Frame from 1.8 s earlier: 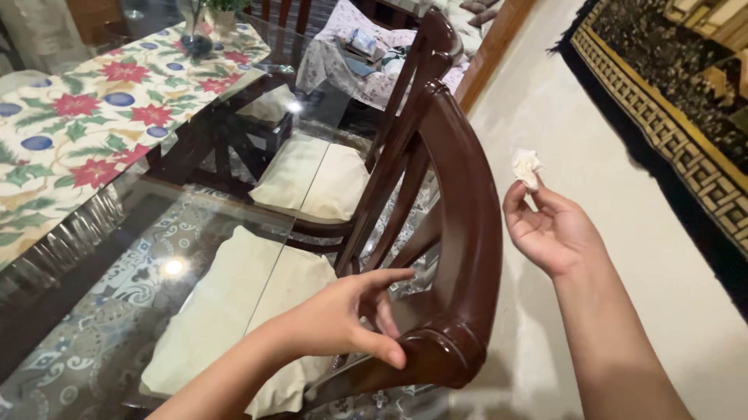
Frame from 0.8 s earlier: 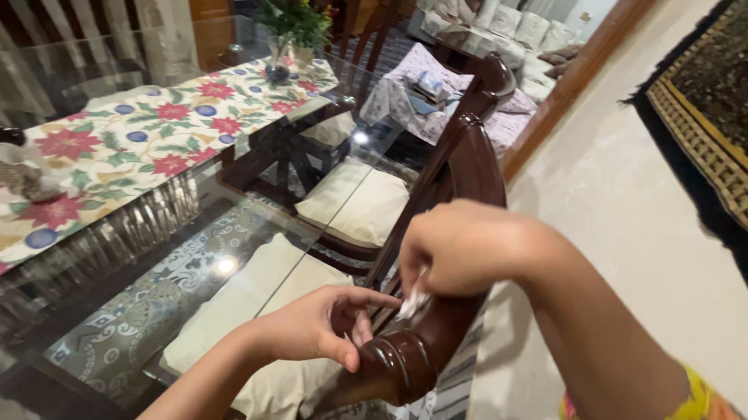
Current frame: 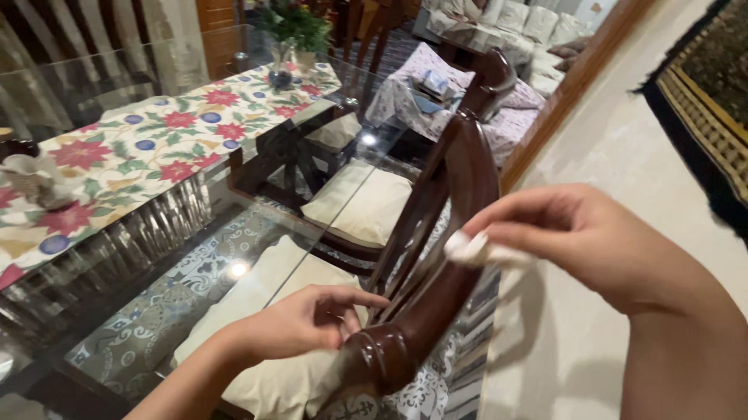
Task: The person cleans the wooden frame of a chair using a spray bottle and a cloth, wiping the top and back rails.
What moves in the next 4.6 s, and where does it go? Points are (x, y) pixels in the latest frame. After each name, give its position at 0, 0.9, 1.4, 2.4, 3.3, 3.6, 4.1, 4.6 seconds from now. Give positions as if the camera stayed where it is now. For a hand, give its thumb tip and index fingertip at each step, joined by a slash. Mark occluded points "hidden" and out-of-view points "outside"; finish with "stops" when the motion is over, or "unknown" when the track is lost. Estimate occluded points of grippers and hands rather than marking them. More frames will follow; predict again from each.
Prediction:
crumpled white tissue: (479, 250) (599, 177) (569, 121) (483, 40) (466, 49) (474, 69) (478, 55) (478, 46)
left hand: (347, 341)/(384, 306) (415, 177)/(427, 147) (440, 99)/(442, 75) (470, 104)/(445, 75) (485, 99)/(456, 104) (477, 112)/(446, 94) (472, 118)/(468, 49) (468, 120)/(474, 55)
right hand: (490, 243)/(479, 238) (619, 189)/(612, 172) (583, 127)/(577, 117) (489, 41)/(485, 36) (474, 46)/(467, 44) (484, 65)/(476, 63) (485, 54)/(481, 53) (486, 45)/(482, 42)

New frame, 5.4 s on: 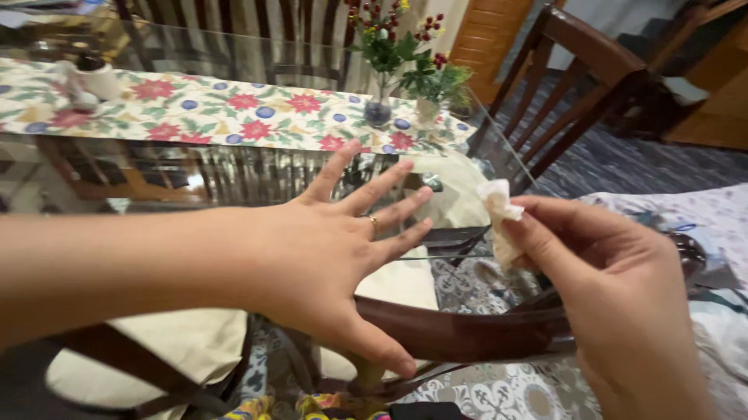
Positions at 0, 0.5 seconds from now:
crumpled white tissue: (501, 219) (347, 140)
left hand: (387, 376)/(425, 225) (286, 321)/(253, 182)
right hand: (516, 223)/(510, 210) (369, 162)/(359, 146)

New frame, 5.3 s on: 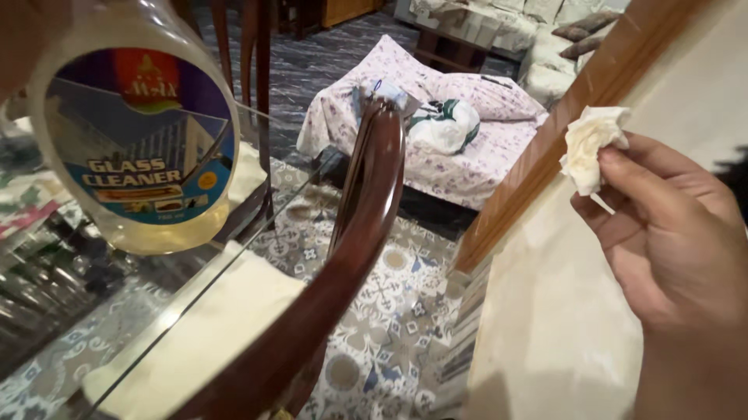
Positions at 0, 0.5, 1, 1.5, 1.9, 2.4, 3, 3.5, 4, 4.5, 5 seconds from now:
crumpled white tissue: (593, 147) (566, 52) outside outside outside outside outside outside outside outside (176, 4)
glass cleaner spray bottle: hidden (297, 40) outside outside outside outside outside outside outside (236, 2) outside
right hand: (618, 161)/(604, 142) (578, 55)/(572, 45) outside outside outside outside outside outside outside outside outside

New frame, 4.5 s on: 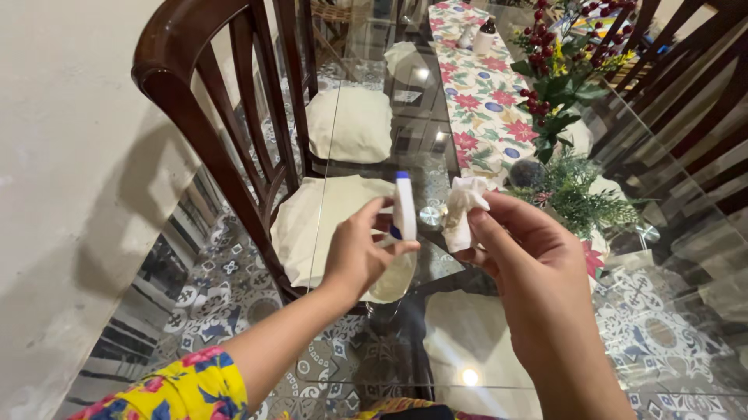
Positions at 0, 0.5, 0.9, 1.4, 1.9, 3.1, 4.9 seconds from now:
crumpled white tissue: (464, 210) (383, 139) (275, 51) (250, 71) (253, 67) (247, 107) (173, 98)
glass cleaner spray bottle: (395, 251) (305, 195) stops
left hand: (419, 245)/(394, 205) (326, 196)/(332, 172) (229, 89)/(209, 61) (233, 97)/(223, 83) (226, 110)/(222, 99) (245, 152)/(261, 22) (223, 163)/(259, 56)
right hand: (482, 217)/(471, 201) (394, 144)/(401, 127) (289, 54)/(279, 36) (262, 72)/(254, 67) (258, 65)/(256, 63) (261, 115)/(256, 104) (189, 104)/(180, 93)

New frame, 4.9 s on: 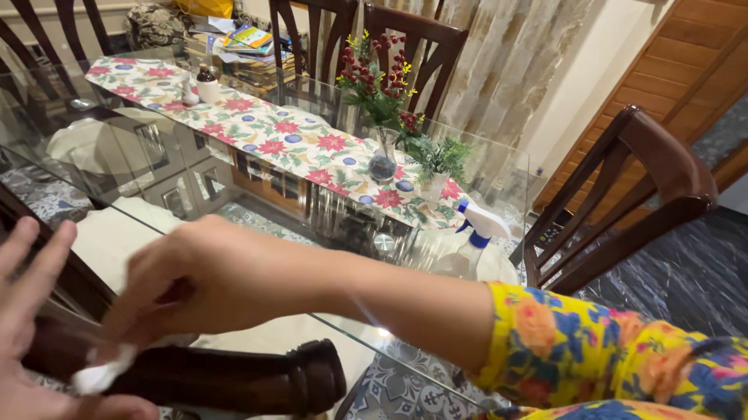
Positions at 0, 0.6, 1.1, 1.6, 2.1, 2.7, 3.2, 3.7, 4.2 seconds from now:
crumpled white tissue: (102, 373) (261, 378) (181, 361) (265, 339) (135, 344) (257, 391) (290, 399) (109, 390) (103, 357)
left hand: (141, 400)/(61, 236) (186, 417)/(107, 239) (197, 392)/(118, 235) (193, 404)/(122, 242) (189, 405)/(123, 243) (183, 417)/(127, 263) outside/(136, 264) (189, 412)/(88, 244) (190, 394)/(14, 236)
right hand: (134, 355)/(111, 356) (277, 361)/(261, 370) (206, 338)/(187, 337) (285, 335)/(270, 332) (171, 344)/(145, 338) (285, 387)/(270, 386) (314, 386)/(297, 394) (134, 367)/(104, 375) (129, 340)/(87, 344)

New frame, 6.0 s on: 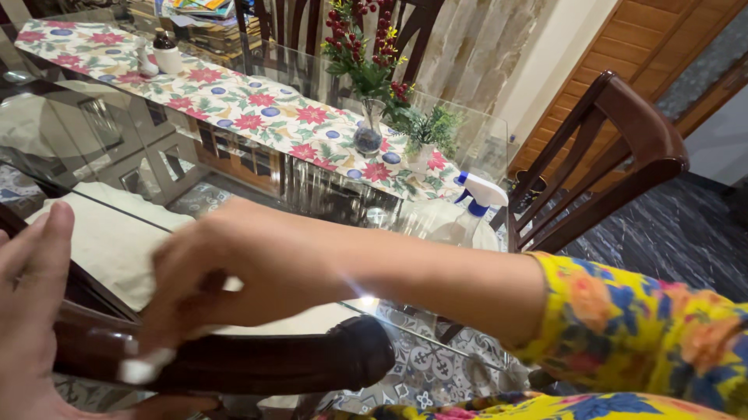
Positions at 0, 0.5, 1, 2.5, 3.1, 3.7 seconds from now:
crumpled white tissue: (143, 366) (249, 349) (244, 245) (124, 340) (113, 335) (189, 336)
right hand: (178, 345)/(154, 350) (271, 322)/(263, 327) (259, 246)/(246, 244) (151, 330)/(154, 329) (150, 323)/(153, 321) (216, 317)/(213, 316)

